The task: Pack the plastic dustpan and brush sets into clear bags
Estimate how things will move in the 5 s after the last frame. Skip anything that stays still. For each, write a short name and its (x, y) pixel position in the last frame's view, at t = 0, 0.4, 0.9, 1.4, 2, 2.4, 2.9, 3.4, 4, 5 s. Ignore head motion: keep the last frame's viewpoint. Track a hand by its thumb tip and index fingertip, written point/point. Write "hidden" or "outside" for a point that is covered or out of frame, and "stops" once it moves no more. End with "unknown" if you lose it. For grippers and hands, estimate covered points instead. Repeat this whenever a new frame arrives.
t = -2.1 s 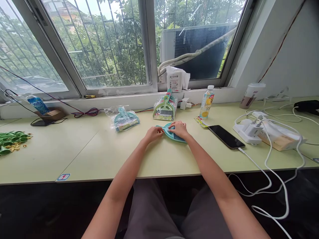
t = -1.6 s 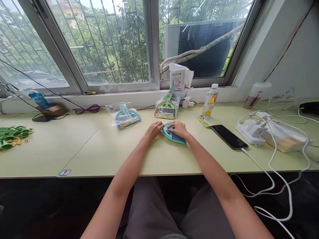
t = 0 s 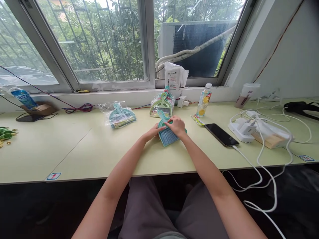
teal plastic dustpan: (167, 130) (155, 120) (149, 117) (152, 119) (157, 119) (157, 118) (156, 118) (156, 118) (154, 117) (158, 116)
small teal hand brush: (168, 133) (157, 122) (151, 119) (154, 121) (158, 120) (158, 119) (158, 119) (157, 119) (156, 118) (159, 118)
colorful paper label: (198, 120) (194, 121) (170, 125) (174, 122) (161, 123) (164, 121) (162, 121) (161, 121) (165, 118) (160, 121)
right hand: (166, 120)/(168, 123) (184, 123)/(185, 122) (173, 126)/(171, 126) (173, 122)/(173, 122) (157, 123)/(159, 118) (157, 125)/(159, 119) (155, 127)/(152, 121) (161, 126)/(155, 125) (164, 126)/(160, 121) (160, 125)/(154, 123)

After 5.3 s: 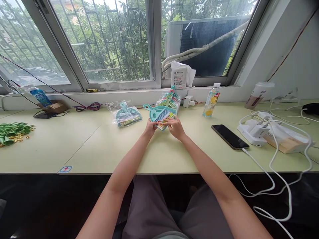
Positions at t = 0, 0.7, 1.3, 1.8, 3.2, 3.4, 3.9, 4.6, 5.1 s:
teal plastic dustpan: (161, 115) (164, 117) (165, 118) (163, 120) (159, 121) (162, 120) (164, 118) (166, 114) (167, 113)
clear plastic bag: (123, 112) (123, 112) (123, 112) (126, 116) (141, 104) (140, 103) (148, 104) (153, 103) (156, 104)
left hand: (159, 123)/(156, 116) (162, 122)/(158, 115) (131, 120)/(126, 114) (134, 124)/(133, 123) (139, 111)/(141, 110) (134, 111)/(136, 110) (152, 116)/(152, 110) (155, 115)/(155, 109) (157, 113)/(162, 113)
right hand: (169, 124)/(161, 124) (169, 121)/(170, 118) (170, 122)/(172, 118) (167, 124)/(170, 120) (166, 124)/(166, 120) (167, 124)/(168, 120) (168, 121)/(170, 119) (169, 119)/(171, 117) (169, 118)/(172, 117)

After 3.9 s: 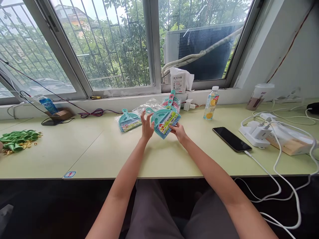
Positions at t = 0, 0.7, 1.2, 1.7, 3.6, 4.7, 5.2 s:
teal plastic dustpan: (165, 122) (166, 118) (167, 117) (169, 116) (172, 113) (162, 118) (161, 120)
small teal hand brush: (166, 123) (167, 119) (168, 118) (170, 117) (173, 115) (164, 120) (162, 121)
colorful paper label: (168, 123) (170, 120) (170, 119) (173, 119) (175, 119) (167, 124) (166, 125)
clear plastic bag: (149, 109) (152, 108) (156, 109) (160, 110) (165, 113) (158, 119) (160, 120)
left hand: (153, 121)/(153, 114) (156, 119)/(155, 113) (158, 117)/(163, 117) (166, 122)/(165, 118) (168, 124)/(163, 117) (143, 116)/(157, 114) (157, 119)/(165, 118)
right hand: (168, 125)/(170, 123) (169, 123)/(172, 121) (170, 122)/(172, 121) (171, 122)/(174, 121) (175, 119)/(179, 117) (168, 124)/(169, 121) (167, 124)/(168, 121)

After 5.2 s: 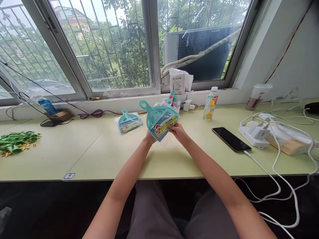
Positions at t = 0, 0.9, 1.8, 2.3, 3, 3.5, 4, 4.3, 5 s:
teal plastic dustpan: (160, 120) (169, 115) (165, 122) (171, 118) (162, 120) (131, 124) (134, 122) stops
small teal hand brush: (162, 121) (170, 117) (165, 123) (171, 120) (162, 123) (133, 126) (136, 123) stops
colorful paper label: (165, 125) (173, 122) (167, 128) (172, 125) (163, 128) (135, 131) (141, 127) stops
clear plastic bag: (159, 121) (169, 119) (165, 124) (170, 119) (162, 122) (131, 125) (134, 123) stops
black smartphone: (231, 139) (231, 139) (231, 139) (231, 139) (231, 139) (231, 139) (224, 133) (223, 133) (220, 159)
left hand: (157, 120)/(165, 118) (165, 122)/(163, 117) (161, 127)/(162, 125) (168, 131)/(165, 118) (152, 125)/(151, 126) (124, 130)/(124, 130) unknown
right hand: (167, 125)/(168, 122) (173, 121)/(175, 119) (176, 121)/(175, 122) (180, 121)/(184, 118) (170, 124)/(175, 120) (168, 129)/(166, 126) (220, 139)/(233, 130) (220, 139)/(231, 133) (232, 151)/(225, 152)

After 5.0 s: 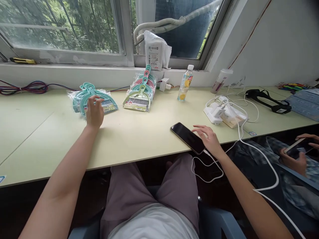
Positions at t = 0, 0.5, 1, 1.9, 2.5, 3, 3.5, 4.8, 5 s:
black smartphone: (188, 138) (190, 139) (189, 137) (177, 145) (175, 145) (173, 144) stops
left hand: (101, 105)/(105, 101) (105, 105)/(106, 104) (108, 107)/(108, 108) (108, 108)/(109, 109) (108, 108)/(110, 109) (110, 109)/(111, 108) (111, 108)/(114, 104) (110, 108)/(114, 107) (109, 108)/(113, 108)
right hand: (197, 130)/(192, 131) (199, 131)/(192, 137) (191, 145)/(194, 126) (177, 156)/(181, 138) (182, 136)/(178, 128) (174, 127)/(167, 130) (176, 125)/(170, 131) (177, 127)/(174, 126) (174, 129)/(170, 127)

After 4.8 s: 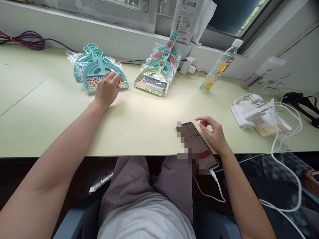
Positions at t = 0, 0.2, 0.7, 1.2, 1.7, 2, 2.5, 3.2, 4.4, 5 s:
black smartphone: (198, 147) (197, 147) (198, 146) (198, 146) (198, 147) (198, 147) (198, 148) (216, 116) (220, 115) (220, 115)
bagged green dustpan and brush set: (152, 80) (152, 80) (152, 80) (152, 80) (152, 80) (152, 80) (152, 80) (152, 80) (142, 93) (168, 88)
left hand: (118, 83)/(122, 83) (117, 83)/(122, 83) (118, 84)/(123, 84) (118, 84)/(122, 85) (119, 83)/(121, 86) (118, 84)/(121, 86) (117, 85)/(122, 86) (116, 86)/(122, 87) (128, 81)/(133, 87) (110, 89)/(113, 80)
right hand: (200, 124)/(195, 121) (196, 126)/(190, 121) (207, 130)/(196, 137) (202, 131)/(193, 138) (205, 130)/(194, 137) (205, 130)/(193, 136) (201, 131)/(205, 116) (206, 114)/(208, 96) (162, 91)/(160, 87) (185, 94)/(184, 91)

